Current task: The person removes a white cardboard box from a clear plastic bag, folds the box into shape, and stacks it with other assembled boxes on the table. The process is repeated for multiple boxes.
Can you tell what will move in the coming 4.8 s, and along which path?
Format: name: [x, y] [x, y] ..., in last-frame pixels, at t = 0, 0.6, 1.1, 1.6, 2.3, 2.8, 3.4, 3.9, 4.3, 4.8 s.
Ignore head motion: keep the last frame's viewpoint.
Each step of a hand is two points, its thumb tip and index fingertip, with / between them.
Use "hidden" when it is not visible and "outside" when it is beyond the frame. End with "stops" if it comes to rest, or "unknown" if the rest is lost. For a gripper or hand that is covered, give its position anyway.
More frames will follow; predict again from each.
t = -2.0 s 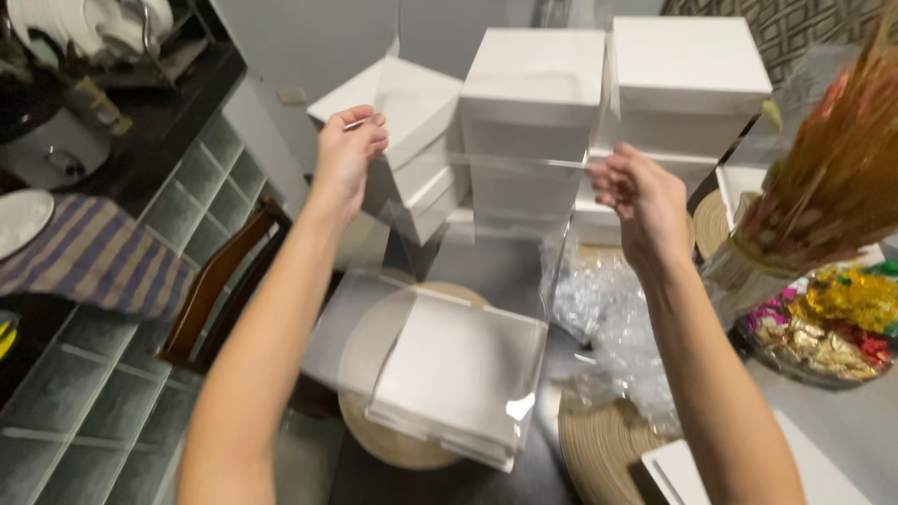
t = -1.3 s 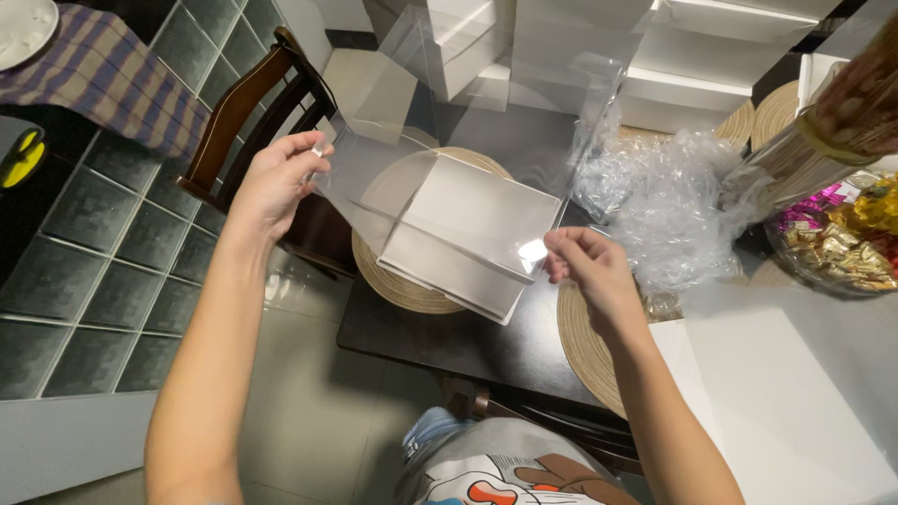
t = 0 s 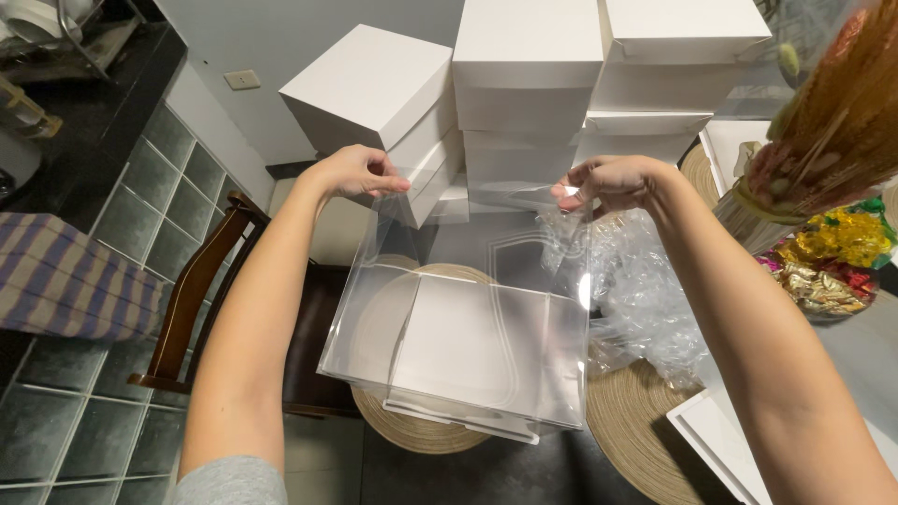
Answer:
clear plastic box sleeve: [470, 302] [484, 309] [490, 306] [491, 301] [488, 300] [483, 302] [471, 262] [837, 310] outside outside
white square cake box base: [474, 358] [474, 358] [474, 358] [474, 358] [474, 358] [499, 341] [519, 329] [755, 399] outside outside
left hand: [409, 186]/[393, 185] [409, 206]/[395, 203] [415, 201]/[412, 207] [414, 197]/[412, 204] [388, 203]/[383, 198] [398, 344]/[419, 357] [415, 347]/[436, 347] [631, 399]/[640, 398] [891, 394]/[883, 418] outside
right hand: [566, 199]/[559, 194] [546, 190]/[544, 196] [557, 190]/[573, 191] [565, 182]/[573, 197] [607, 213]/[600, 213] [595, 358]/[578, 351] [611, 328]/[596, 329] [834, 403]/[804, 395] outside outside

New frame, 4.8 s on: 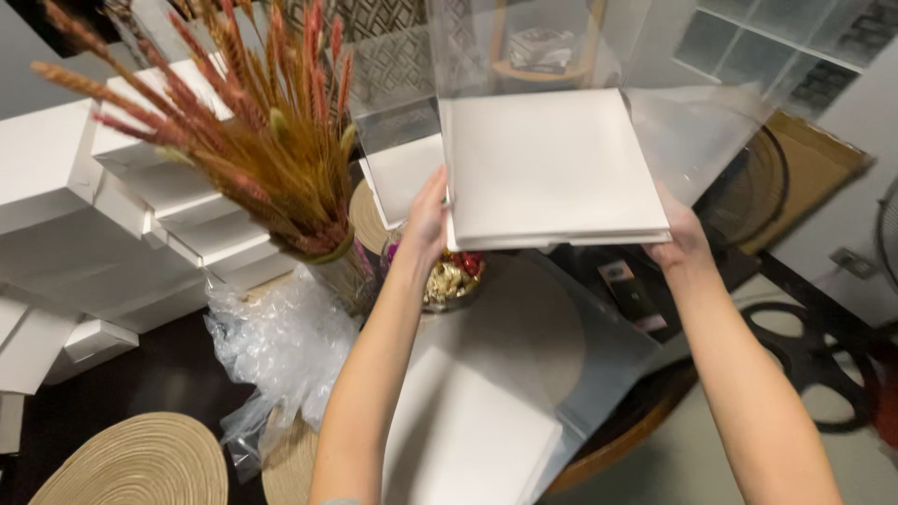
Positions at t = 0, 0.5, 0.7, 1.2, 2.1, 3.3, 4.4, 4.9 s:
clear plastic box sleeve: [568, 105] outside outside outside hidden hidden hidden hidden
white square cake box base: [550, 168] outside outside outside hidden hidden hidden hidden
flat white square box base: [463, 438] [463, 438] [463, 438] [463, 438] [463, 438] outside [158, 447] [158, 447]
short stack of white cardboard boxes: [25, 344] hidden hidden hidden hidden hidden outside [18, 334]
small white box with logo: [95, 346] [95, 346] [95, 346] [95, 346] [95, 346] [95, 346] [95, 346] [124, 341]
flat translucent plastic sheet: [505, 386] [505, 386] [505, 386] [505, 386] [525, 387] [532, 301] hidden hidden
left hand: [445, 165]/[457, 156] [417, 62]/[387, 44] [399, 61]/[376, 42] [458, 53]/[416, 42] [405, 312]/[390, 305] outside outside/[50, 381] outside/[57, 366]
right hand: [649, 191]/[629, 165] [558, 25]/[543, 18] [535, 4]/[526, 3] outside [537, 234]/[530, 233] [399, 335]/[394, 314] [150, 326]/[168, 323] [144, 323]/[175, 326]

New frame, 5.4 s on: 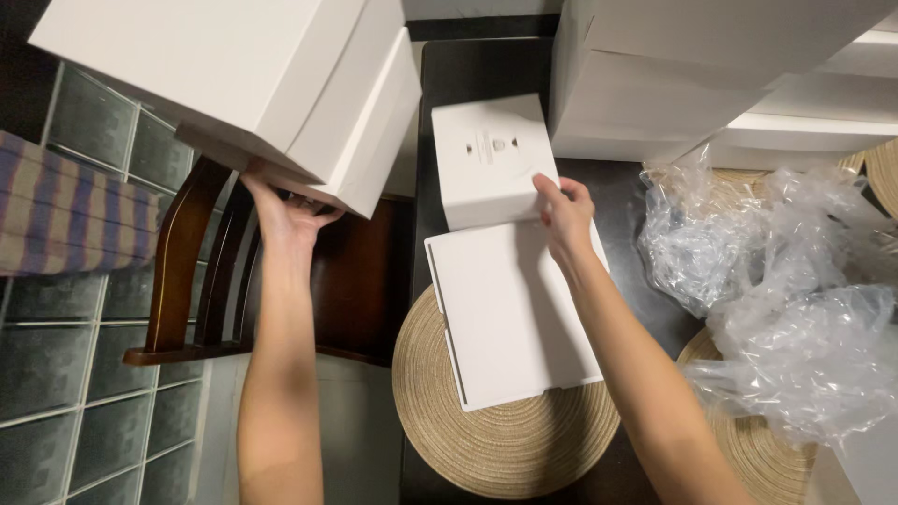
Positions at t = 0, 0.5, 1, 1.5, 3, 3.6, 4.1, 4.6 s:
short stack of white cardboard boxes: [260, 87] [436, 41] [485, 95] stops
small white box with logo: [494, 157] [622, 270] [631, 268] [463, 44] hidden hidden hidden hidden
flat translucent plastic sheet: hidden hidden hidden hidden outside outside [627, 333] [507, 263]
crumpled clear plastic wrap: [772, 302] [772, 302] [772, 302] [772, 302] [772, 302] [772, 302] [772, 302] [789, 267]
left hand: [238, 171]/[274, 167] [431, 129]/[423, 136] [521, 174]/[486, 176] [393, 128]/[346, 74] [790, 438]/[771, 386] outside [482, 461]/[481, 422] [416, 387]/[411, 355]
right hand: [538, 179]/[553, 181] [696, 284]/[695, 276] [697, 287]/[689, 280] [591, 117]/[587, 72] [859, 484]/[873, 429] outside [853, 399]/[869, 366] [745, 311]/[734, 272]

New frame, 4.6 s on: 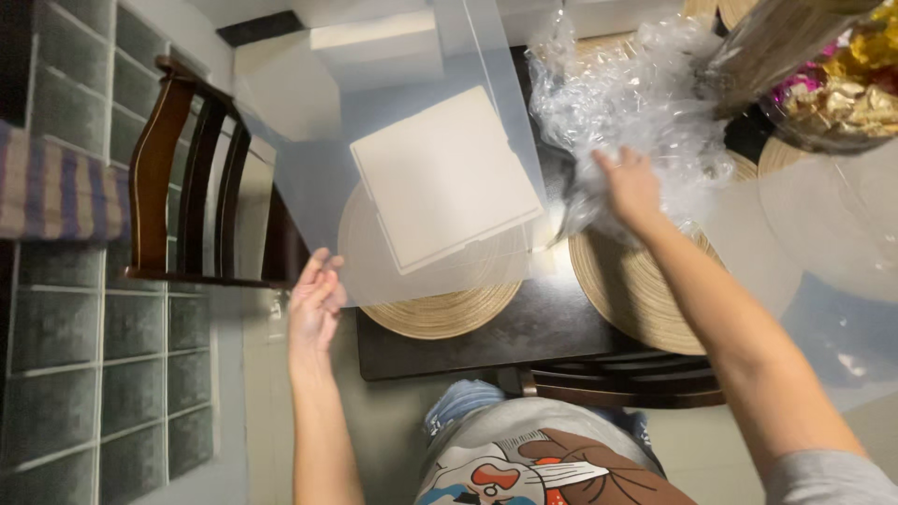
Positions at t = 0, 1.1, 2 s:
flat translucent plastic sheet: [393, 161] [472, 226] [504, 203]
crumpled clear plastic wrap: [631, 126] [604, 55] [611, 65]
left hand: [331, 276]/[326, 252] [394, 296]/[393, 279] [392, 256]/[397, 241]
right hand: [613, 177]/[594, 144] [625, 43]/outside [621, 145]/[642, 109]

